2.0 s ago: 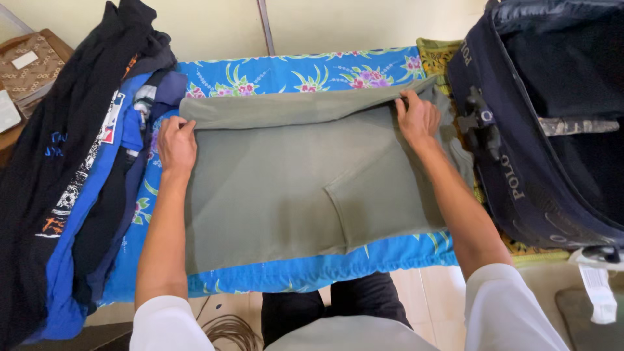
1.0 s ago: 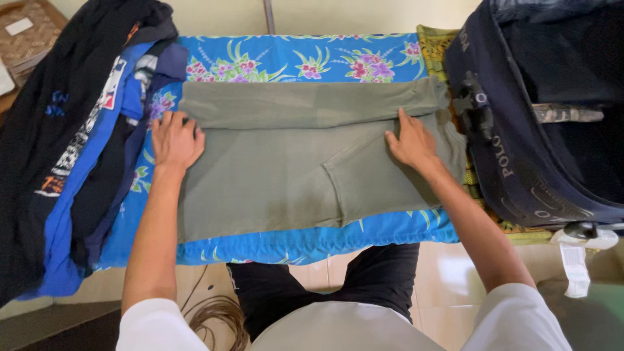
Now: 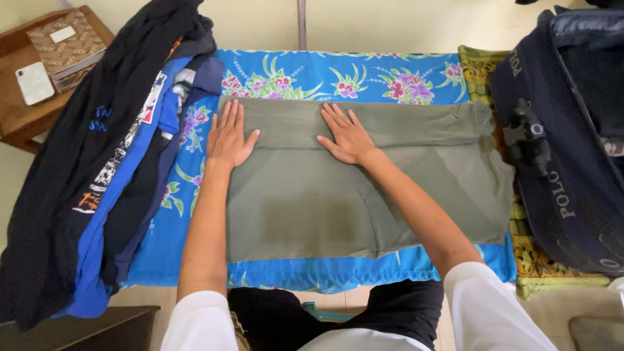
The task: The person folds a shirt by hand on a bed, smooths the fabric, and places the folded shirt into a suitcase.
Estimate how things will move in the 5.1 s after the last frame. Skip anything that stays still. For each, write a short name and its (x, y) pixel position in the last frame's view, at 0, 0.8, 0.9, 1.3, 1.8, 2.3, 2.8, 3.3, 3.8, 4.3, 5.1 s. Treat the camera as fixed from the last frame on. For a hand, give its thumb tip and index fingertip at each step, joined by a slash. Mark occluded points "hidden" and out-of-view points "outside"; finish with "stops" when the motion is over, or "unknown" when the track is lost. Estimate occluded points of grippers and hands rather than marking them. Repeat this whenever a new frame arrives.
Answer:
left hand: (257, 131)/(238, 105) (255, 133)/(236, 106) (254, 134)/(236, 107) (254, 131)/(234, 105) (322, 120)/(306, 94) (410, 127)/(401, 102) (323, 123)/(313, 98) (264, 126)/(238, 99) stops
right hand: (320, 139)/(325, 110) (424, 132)/(441, 103) (428, 130)/(451, 101) (431, 127)/(469, 103) (431, 128)/(469, 105) (435, 126)/(473, 103) (433, 127)/(470, 103) (433, 128)/(469, 104) (428, 125)/(455, 91) (301, 142)/(315, 111) (424, 127)/(446, 102)

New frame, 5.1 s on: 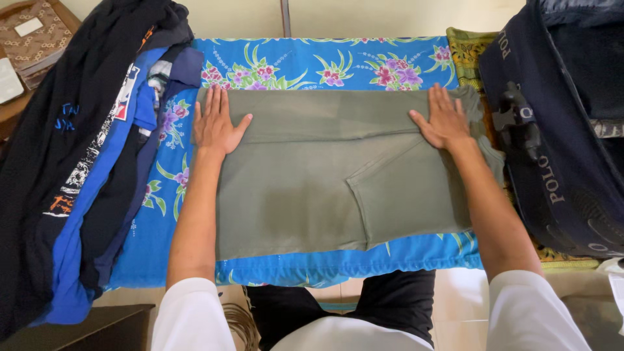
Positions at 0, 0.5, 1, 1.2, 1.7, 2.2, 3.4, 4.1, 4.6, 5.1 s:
left hand: (250, 116)/(221, 87) (248, 114)/(220, 88) (237, 111)/(223, 91) (241, 107)/(229, 92) (388, 192)/(378, 153) (321, 196)/(304, 162) (251, 211)/(229, 189) (251, 232)/(244, 224) (244, 238)/(239, 236) (211, 267)/(209, 255)
right hand: (412, 112)/(434, 86) (396, 132)/(411, 104) (395, 156)/(405, 124) (396, 156)/(406, 123) (398, 158)/(408, 126) (397, 158)/(408, 126) (400, 158)/(411, 127) (446, 228)/(445, 216) (475, 243)/(468, 227) (486, 238)/(473, 222)

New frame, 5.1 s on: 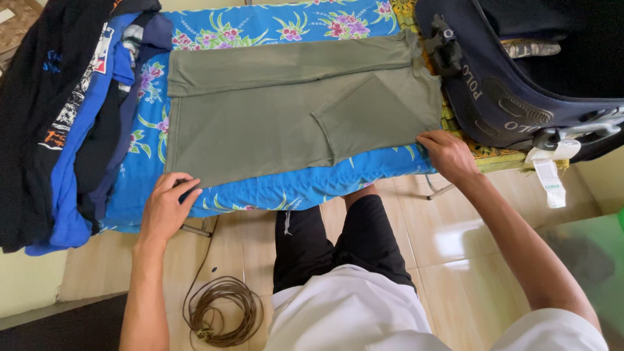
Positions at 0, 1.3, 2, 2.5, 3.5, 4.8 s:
olive green shirt: (302, 107) (305, 107) (298, 97) (300, 88) stops
left hand: (200, 191)/(198, 181) (184, 176)/(183, 174) (177, 130)/(174, 129) (190, 93)/(185, 89) (213, 116)/(195, 92) (211, 117)/(192, 94)
right hand: (432, 150)/(420, 137) (424, 135)/(421, 130) (422, 100)/(422, 100) (421, 85)/(422, 86) (324, 114)/(324, 97) (384, 109)/(390, 74)

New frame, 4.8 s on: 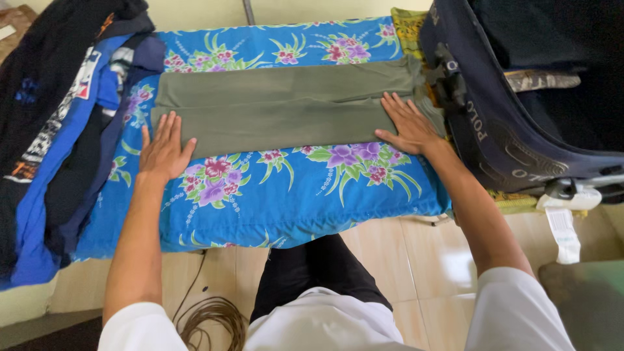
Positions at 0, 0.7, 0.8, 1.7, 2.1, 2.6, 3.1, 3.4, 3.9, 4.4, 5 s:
left hand: (193, 140)/(175, 115) (306, 123)/(299, 97) (330, 124)/(323, 96) (271, 140)/(261, 111) (208, 148)/(192, 117) (200, 157)/(157, 117) (200, 160)/(157, 120) (199, 161)/(157, 120) (198, 159)/(158, 118) (198, 158)/(159, 120) (287, 153)/(277, 122)
right hand: (375, 135)/(383, 97) (375, 137)/(384, 101) (376, 136)/(385, 101) (375, 137)/(383, 101) (373, 136)/(380, 101) (367, 128)/(372, 96) (218, 169)/(213, 136) (226, 166)/(222, 133) (308, 138)/(311, 102) (354, 131)/(365, 99) (287, 157)/(289, 127)

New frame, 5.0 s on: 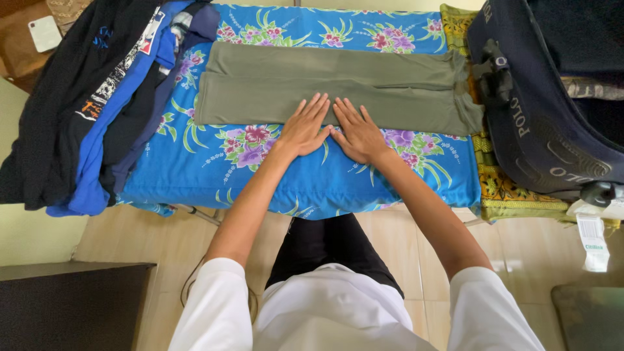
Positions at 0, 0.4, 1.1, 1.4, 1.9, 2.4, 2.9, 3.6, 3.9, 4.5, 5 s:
left hand: (330, 129)/(325, 99) (328, 136)/(320, 102) (284, 137)/(269, 101) (254, 137)/(239, 102) (235, 135)/(206, 99) (237, 135)/(209, 102) (237, 134)/(206, 101) (237, 135)/(205, 102) (238, 131)/(206, 101) (211, 106)/(192, 93) (215, 104)/(207, 102)
right hand: (332, 132)/(336, 104) (370, 132)/(381, 101) (424, 126)/(444, 99) (421, 130)/(444, 99) (420, 130)/(445, 97) (422, 122)/(446, 98) (422, 120)/(440, 101) (347, 102)/(352, 83) (303, 80)/(300, 62) (237, 61)/(227, 41) (234, 57)/(228, 50)

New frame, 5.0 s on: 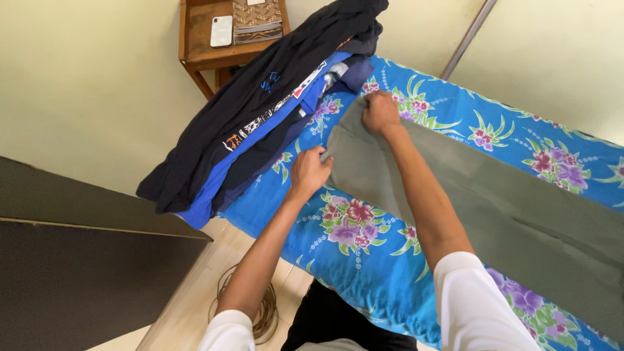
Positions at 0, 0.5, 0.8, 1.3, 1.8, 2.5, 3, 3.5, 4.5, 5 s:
olive green shirt: (483, 203) (491, 211) (504, 222) (515, 228) (521, 233) (518, 230) (535, 233) (530, 236) stops
left hand: (332, 159)/(324, 152) (347, 163)/(344, 155) (371, 171)/(368, 161) (425, 191)/(422, 181) (480, 228)/(483, 220) (509, 268)/(521, 261) (438, 242)/(447, 233) (419, 230)/(425, 228) (429, 216)/(435, 184) (430, 218)/(435, 184)
right hand: (369, 110)/(366, 100) (377, 107)/(376, 101) (394, 108)/(392, 106) (419, 141)/(432, 117) (478, 170)/(488, 141) (507, 202)/(542, 167) (500, 263)/(510, 247) (501, 276)/(501, 271) (433, 218)/(450, 194) (487, 243)/(520, 223)

